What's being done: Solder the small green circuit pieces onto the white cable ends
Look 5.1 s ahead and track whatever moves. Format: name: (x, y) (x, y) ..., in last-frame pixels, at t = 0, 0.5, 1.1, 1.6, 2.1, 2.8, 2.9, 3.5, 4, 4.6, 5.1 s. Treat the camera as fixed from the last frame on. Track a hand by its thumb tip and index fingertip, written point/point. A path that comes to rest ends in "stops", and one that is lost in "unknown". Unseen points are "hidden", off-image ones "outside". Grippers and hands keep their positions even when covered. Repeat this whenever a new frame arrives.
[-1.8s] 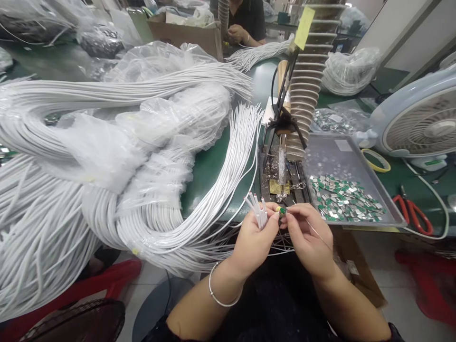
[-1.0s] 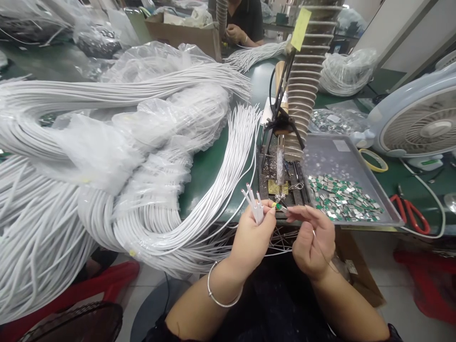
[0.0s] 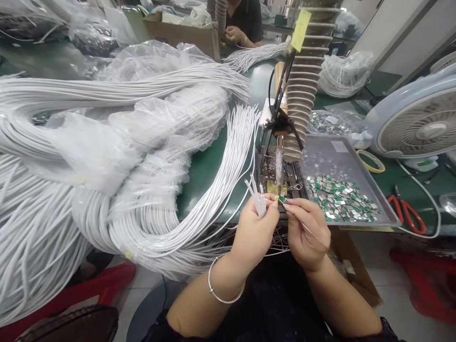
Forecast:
thin solder wire: (306, 228) (307, 227) (306, 226) (305, 226) (305, 226) (310, 228) (310, 229) (310, 226) (308, 222) stops
small green circuit board: (282, 199) (283, 199) (282, 198) (282, 197) (283, 198) (282, 209) (282, 209) (277, 204) (278, 198) stops
left hand: (277, 202)/(275, 204) (278, 201)/(277, 201) (278, 201)/(277, 202) (277, 200)/(276, 201) (277, 200)/(277, 200) (274, 210)/(276, 216) (274, 211)/(276, 216) (277, 212)/(273, 216) (278, 205)/(276, 208) stops
right hand: (290, 214)/(283, 207) (290, 211)/(284, 206) (290, 212)/(283, 205) (289, 210)/(282, 204) (289, 211)/(282, 205) (289, 215)/(284, 212) (290, 214)/(285, 212) (297, 218)/(296, 201) (291, 214)/(284, 209) stops

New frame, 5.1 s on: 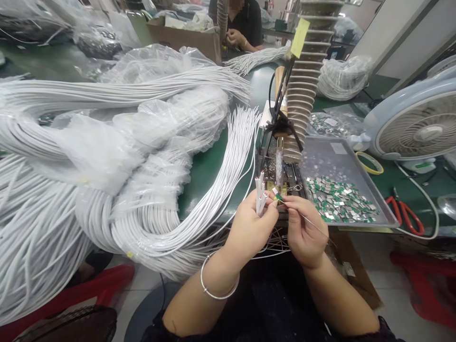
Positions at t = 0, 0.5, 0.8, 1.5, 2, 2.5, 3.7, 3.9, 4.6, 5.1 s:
bunch of white cables: (261, 199) (262, 216) (255, 216) (257, 211) (255, 215) (253, 215) (255, 217) (255, 217) (255, 209) (257, 203)
thin solder wire: (307, 219) (308, 230) (330, 232) (341, 189) (342, 189) (332, 217) (309, 222) (310, 222) (311, 230) (307, 228)
small green circuit board: (277, 195) (281, 216) hidden hidden hidden hidden hidden hidden hidden hidden
small green circuit board: hidden hidden hidden hidden (318, 184) (303, 202) (280, 210) (279, 210) (278, 204) (281, 201)
left hand: (276, 203)/(274, 207) (276, 215)/(279, 230) (267, 211)/(271, 222) (274, 217)/(270, 216) (274, 213)/(268, 221) (273, 211)/(269, 219) (277, 214)/(270, 223) (276, 214)/(270, 223) (276, 209)/(268, 218) (277, 205)/(270, 212)
right hand: (292, 211)/(283, 206) (290, 219)/(280, 214) (309, 221)/(302, 211) (320, 187)/(315, 184) (321, 186)/(317, 184) (307, 209)/(303, 205) (284, 214)/(282, 215) (285, 215)/(281, 215) (296, 222)/(291, 210) (291, 216)/(283, 208)

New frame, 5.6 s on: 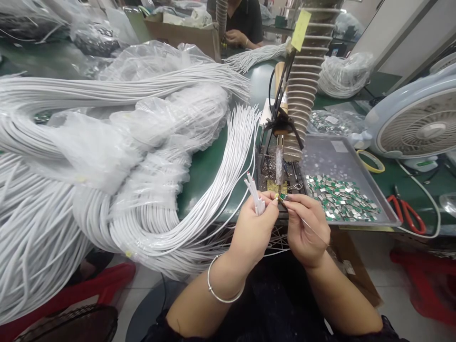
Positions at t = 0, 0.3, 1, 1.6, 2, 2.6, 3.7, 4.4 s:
bunch of white cables: (258, 200) (258, 201) (257, 203) (254, 208) (259, 206) (258, 199) (256, 197) (258, 222)
thin solder wire: (306, 224) (306, 224) (307, 227) (305, 227) (311, 225) (309, 221) (308, 219) (318, 221)
small green circuit board: (282, 197) (283, 197) (281, 199) (281, 209) (280, 204) (278, 196) (278, 194) hidden
left hand: (277, 201)/(273, 204) (277, 201)/(273, 204) (276, 204)/(269, 213) (277, 212)/(275, 217) (281, 213)/(277, 217) (277, 205)/(273, 208) (275, 202)/(271, 205) (269, 218)/(274, 227)
right hand: (292, 210)/(283, 204) (291, 210)/(283, 205) (292, 215)/(284, 207) (289, 212)/(282, 210) (298, 214)/(295, 197) (292, 210)/(285, 207) (290, 209)/(283, 205) (323, 210)/(305, 210)

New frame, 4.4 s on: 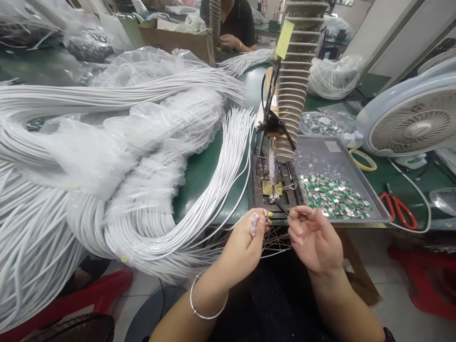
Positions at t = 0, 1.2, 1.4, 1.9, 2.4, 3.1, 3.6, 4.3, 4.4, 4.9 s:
bunch of white cables: (254, 223) (250, 213) (250, 213) (250, 214) (251, 213) (250, 208) (253, 205) stops
thin solder wire: (311, 219) (342, 206) (336, 210) (307, 223) (303, 222) (306, 234) (304, 231) stops
small green circuit board: hidden (311, 194) (307, 196) (278, 210) (274, 209) (272, 204) (276, 201) stops
left hand: (264, 219)/(269, 228) (270, 215)/(263, 217) (272, 214)/(264, 218) (269, 212)/(267, 220) (272, 212)/(266, 220) (269, 208)/(264, 216) (272, 205)/(267, 211) stops
right hand: (316, 209)/(298, 210) (316, 194)/(310, 194) (314, 200)/(309, 197) (285, 215)/(282, 212) (280, 212)/(276, 212) (289, 222)/(290, 206) (289, 220)/(280, 212) (288, 215)/(280, 207) stops

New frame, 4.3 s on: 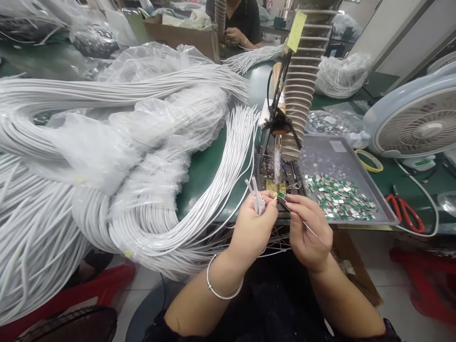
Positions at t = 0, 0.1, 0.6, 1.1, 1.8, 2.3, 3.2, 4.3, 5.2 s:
thin solder wire: (309, 228) (309, 228) (309, 230) (307, 229) (310, 228) (308, 222) (308, 226) (336, 196) (322, 224)
small green circuit board: (281, 196) (282, 196) (281, 197) (281, 207) (278, 200) (276, 194) (276, 194) hidden hidden
left hand: (277, 201)/(272, 208) (277, 202)/(273, 207) (275, 201)/(272, 208) (277, 212)/(275, 219) (276, 208)/(275, 212) (274, 203)/(273, 204) (273, 203)/(272, 206) (271, 214)/(268, 212) (272, 208)/(266, 209)
right hand: (293, 215)/(285, 206) (293, 216)/(285, 206) (292, 217)/(285, 207) (289, 215)/(282, 210) (292, 217)/(285, 209) (291, 213)/(283, 205) (290, 215)/(281, 207) (315, 191)/(311, 188) (301, 210)/(292, 207)

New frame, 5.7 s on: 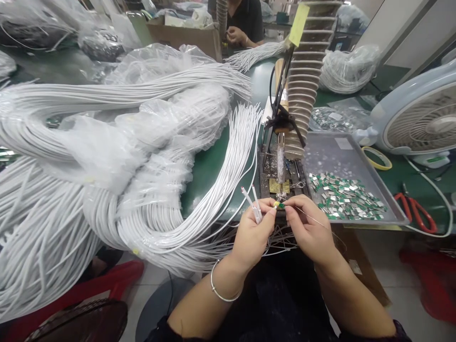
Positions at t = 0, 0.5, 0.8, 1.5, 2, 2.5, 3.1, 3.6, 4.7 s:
bunch of white cables: (256, 209) (257, 210) (255, 209) (258, 202) (259, 200) (259, 199) (258, 202) (261, 205) (260, 196)
thin solder wire: (312, 219) (312, 220) (313, 227) (313, 230) (313, 227) (312, 225) (314, 227) (313, 226) (313, 223)
small green circuit board: (281, 205) (282, 207) (279, 205) (283, 199) (284, 196) (285, 195) (284, 199) (285, 206) (281, 193)
left hand: (276, 209)/(273, 217) (277, 212)/(274, 220) (275, 209)/(271, 218) (278, 204)/(274, 212) (280, 200)/(275, 209) (280, 198)/(273, 208) (280, 203)/(275, 212) (282, 209)/(281, 212) (280, 201)/(277, 205)
right hand: (289, 209)/(282, 208) (288, 209)/(282, 210) (297, 216)/(288, 202) (295, 217)/(287, 209) (296, 213)/(287, 205) (295, 212)/(287, 203) (298, 215)/(291, 205) (295, 211)/(288, 209) (294, 212)/(287, 207)

